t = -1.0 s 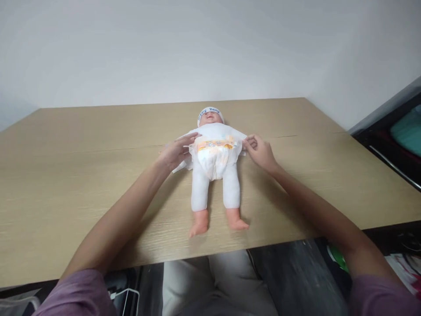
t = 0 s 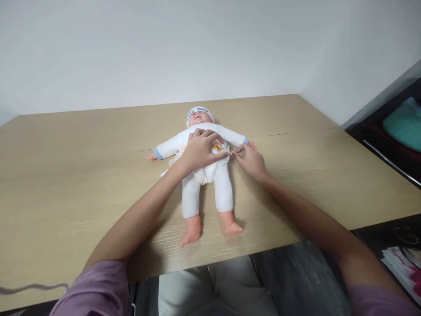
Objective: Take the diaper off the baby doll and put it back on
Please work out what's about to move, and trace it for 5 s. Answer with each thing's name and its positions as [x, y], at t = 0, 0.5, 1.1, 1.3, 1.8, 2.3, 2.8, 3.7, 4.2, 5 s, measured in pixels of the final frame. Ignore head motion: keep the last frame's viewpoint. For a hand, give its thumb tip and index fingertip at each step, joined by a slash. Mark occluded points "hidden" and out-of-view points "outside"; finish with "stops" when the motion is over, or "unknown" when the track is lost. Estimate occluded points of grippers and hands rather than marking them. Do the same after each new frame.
left hand: [229, 155]/[223, 146] [229, 158]/[222, 146] [228, 160]/[224, 147] [228, 160]/[223, 145] [225, 160]/[222, 140] [186, 151]/[184, 144] [177, 171]/[166, 175] [186, 145]/[185, 144] [182, 162]/[183, 162] [202, 185]/[194, 190]
right hand: [233, 152]/[238, 153] [233, 157]/[240, 156] [237, 151]/[247, 157] [227, 145]/[236, 152] [223, 155]/[218, 152] [225, 167]/[216, 152] [182, 159]/[185, 157] [190, 146]/[186, 137] [203, 162]/[197, 163] [216, 189]/[215, 183]

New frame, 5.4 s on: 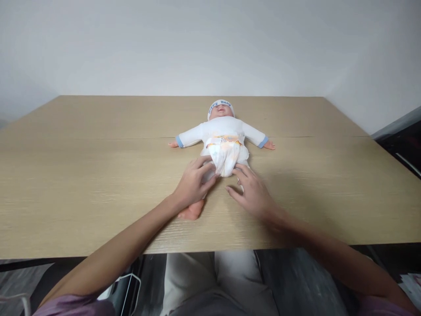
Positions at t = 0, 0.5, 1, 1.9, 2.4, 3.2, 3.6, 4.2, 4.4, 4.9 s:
baby doll in white outfit: [224, 140] [224, 142] [224, 142] [224, 142] [224, 142] [223, 143] [224, 147] [276, 251] outside outside
white diaper with orange print: [224, 155] [224, 157] [224, 157] [224, 159] [225, 159] [225, 158] [226, 162] [307, 278] outside outside
left hand: [217, 174]/[217, 175] [220, 173]/[214, 172] [217, 172]/[207, 162] [216, 172]/[213, 171] [216, 168]/[211, 166] [199, 143]/[190, 131] [198, 140]/[190, 134] [218, 266]/[195, 257] outside outside
right hand: [229, 186]/[227, 176] [227, 182]/[232, 173] [236, 175]/[240, 169] [234, 176]/[234, 173] [236, 171]/[238, 170] [248, 146]/[252, 130] [247, 142]/[252, 132] [278, 194]/[271, 181] [293, 290]/[275, 261] outside

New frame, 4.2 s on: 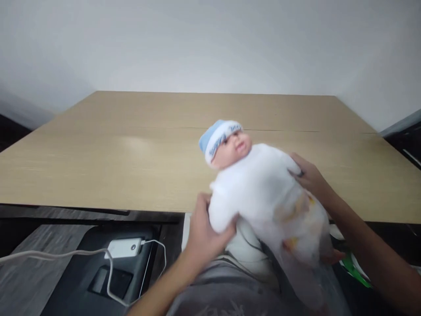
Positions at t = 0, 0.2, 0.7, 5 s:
baby doll in white outfit: [276, 204] [286, 300] outside outside
white diaper with orange print: [299, 226] outside outside [237, 211]
left hand: [231, 216]/[214, 209] [225, 315]/[214, 302] outside/[199, 293] outside
right hand: [281, 171]/[276, 163] [288, 238]/[276, 219] [271, 279]/[262, 271] [228, 214]/[230, 204]

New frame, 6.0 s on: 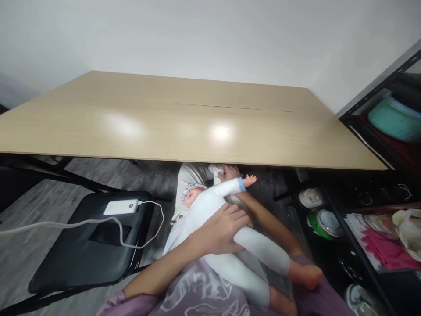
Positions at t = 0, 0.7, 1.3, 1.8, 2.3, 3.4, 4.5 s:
baby doll in white outfit: [220, 226] [218, 227] [220, 227] [219, 226] [220, 227] [228, 170] [223, 110]
left hand: [244, 245]/[246, 230] [243, 246]/[246, 229] [242, 245]/[246, 230] [243, 248]/[250, 232] [240, 262]/[249, 242] [200, 155]/[194, 145] [202, 103]/[194, 100]
right hand: [217, 172]/[221, 167] [212, 177]/[214, 172] [220, 180]/[222, 169] [241, 190]/[244, 176] [223, 196]/[222, 190] [257, 155]/[260, 152] [242, 105]/[247, 104]

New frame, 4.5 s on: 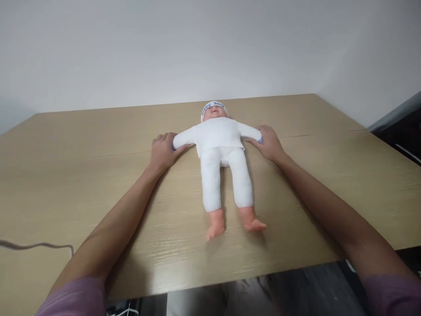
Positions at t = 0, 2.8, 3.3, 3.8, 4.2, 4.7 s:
white diaper with orange print: hidden outside [254, 313] [244, 290] [246, 285] [247, 274]
left hand: [189, 145]/[179, 140] outside/[239, 297] outside/[238, 285] outside [205, 202]/[222, 180] [238, 189]/[247, 184]
right hand: [247, 139]/[252, 133] [276, 311]/[269, 285] [304, 250]/[308, 229] [240, 256]/[226, 228] [239, 260]/[218, 233] [224, 273]/[213, 233]

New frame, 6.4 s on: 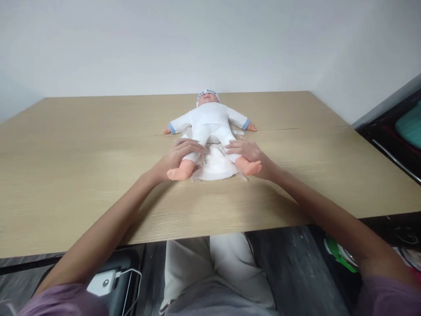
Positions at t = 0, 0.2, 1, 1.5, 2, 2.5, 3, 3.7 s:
white diaper with orange print: [216, 161] [216, 161] [213, 156] [211, 146] [209, 130] [211, 144] [214, 147] [213, 150]
left hand: [202, 168]/[207, 154] [197, 180]/[203, 159] [199, 173]/[205, 162] [198, 148]/[200, 148] [201, 116]/[199, 121] [191, 120]/[193, 121] [234, 142]/[229, 133] [230, 142]/[227, 123]
right hand: [237, 160]/[224, 154] [242, 163]/[230, 162] [241, 162]/[228, 156] [234, 146]/[227, 149] [218, 110]/[217, 121] [235, 133]/[238, 132] [238, 148]/[245, 147] [220, 127]/[226, 135]

